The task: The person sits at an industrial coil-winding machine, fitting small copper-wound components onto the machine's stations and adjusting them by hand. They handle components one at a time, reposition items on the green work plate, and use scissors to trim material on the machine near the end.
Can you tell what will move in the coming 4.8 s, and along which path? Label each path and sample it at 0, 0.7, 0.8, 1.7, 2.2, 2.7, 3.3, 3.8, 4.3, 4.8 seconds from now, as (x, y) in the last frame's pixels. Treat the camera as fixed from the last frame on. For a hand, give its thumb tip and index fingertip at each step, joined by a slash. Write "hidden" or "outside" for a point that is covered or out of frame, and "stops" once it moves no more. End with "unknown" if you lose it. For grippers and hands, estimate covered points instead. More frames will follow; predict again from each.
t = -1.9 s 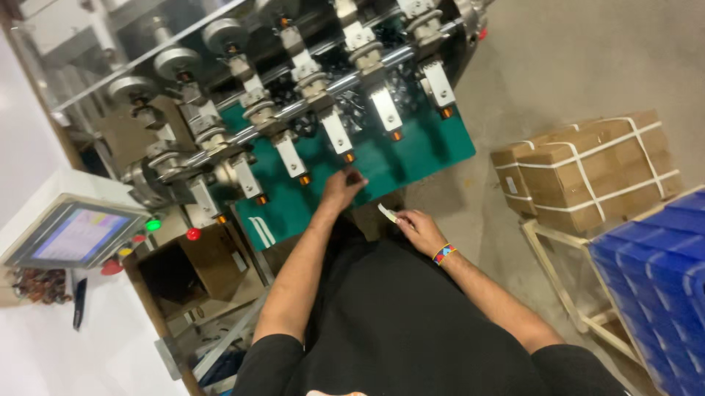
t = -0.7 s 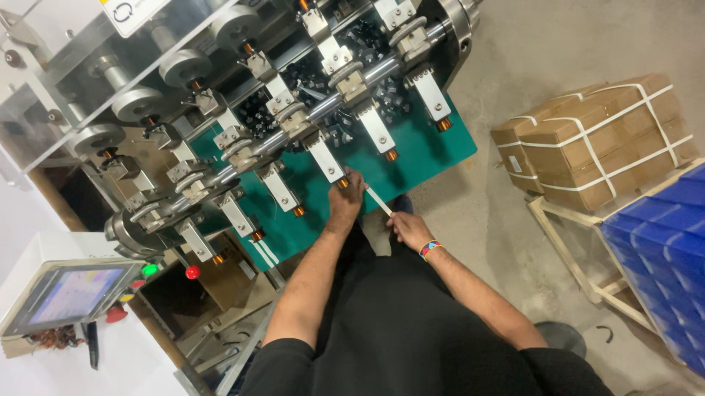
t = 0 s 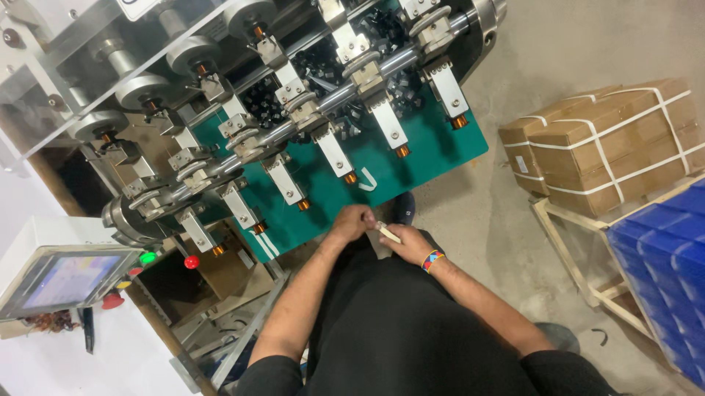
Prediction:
masking tape roll: (389, 233) (381, 240) (382, 239) (382, 222) (379, 235) (374, 227) (376, 228) (368, 242) (359, 232) (361, 234)
white tape strip: hidden (361, 224) (360, 222) (369, 199) stops
white tape strip: hidden hidden hidden hidden hidden hidden hidden (356, 229) (345, 202) (345, 202)
left hand: (386, 222)/(376, 215) (346, 206)/(342, 200) (346, 204)/(343, 198) (359, 178)/(356, 172) (375, 225)/(364, 218) (349, 190)/(338, 171) (349, 187)/(343, 176) (350, 210)/(345, 213) (348, 217)/(334, 204) (336, 190)/(329, 187)
right hand: (370, 235)/(373, 228) (369, 228)/(367, 238) (367, 225)/(365, 237) (366, 203)/(369, 220) (359, 236)/(360, 230) (354, 216)/(353, 215) (358, 208)/(357, 221) (347, 236)/(349, 242) (339, 230)/(344, 232) (345, 212)/(344, 227)

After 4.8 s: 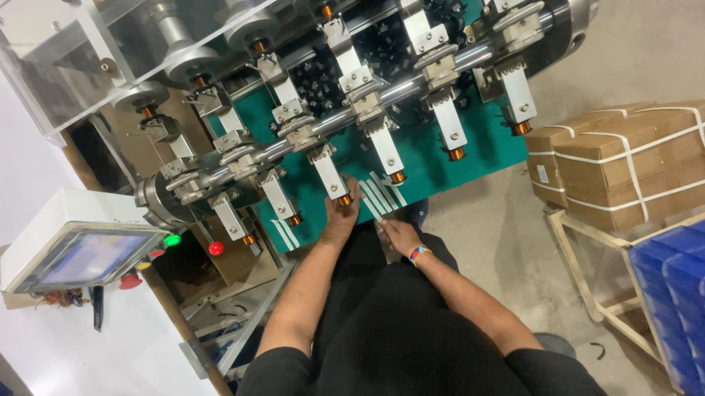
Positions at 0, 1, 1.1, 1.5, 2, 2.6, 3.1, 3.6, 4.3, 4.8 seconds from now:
masking tape roll: (386, 232) (374, 233) (371, 236) (373, 242) (363, 247) (356, 243) (357, 240) (357, 254) (317, 206) (286, 170)
left hand: (363, 185)/(357, 182) (355, 204)/(343, 185) (363, 225)/(351, 208) (345, 191)/(340, 185) (359, 236)/(351, 228) (348, 229)/(333, 212) (332, 204)/(327, 199) (334, 219)/(331, 220) (335, 250)/(329, 245) (343, 243)/(343, 232)
right hand: (371, 209)/(368, 224) (353, 222)/(358, 223) (352, 237)/(353, 226) (362, 220)/(357, 236) (348, 250)/(350, 251) (338, 247)/(341, 239) (340, 227)/(343, 236) (342, 240)/(339, 252) (312, 230)/(307, 216) (401, 99)/(400, 91)

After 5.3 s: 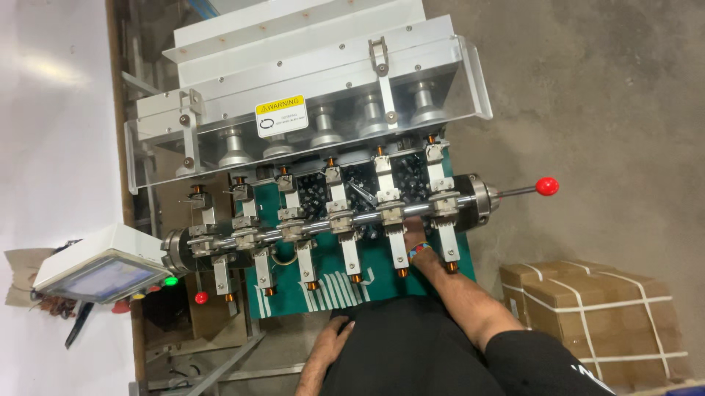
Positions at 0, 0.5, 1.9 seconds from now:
black-handled scissors: (372, 201) (507, 301) (475, 216)
left hand: (354, 320)/(347, 313) (379, 287)/(385, 285) (399, 166)/(391, 170)
right hand: (383, 232)/(384, 218) (519, 322)/(508, 289) (495, 236)/(477, 198)

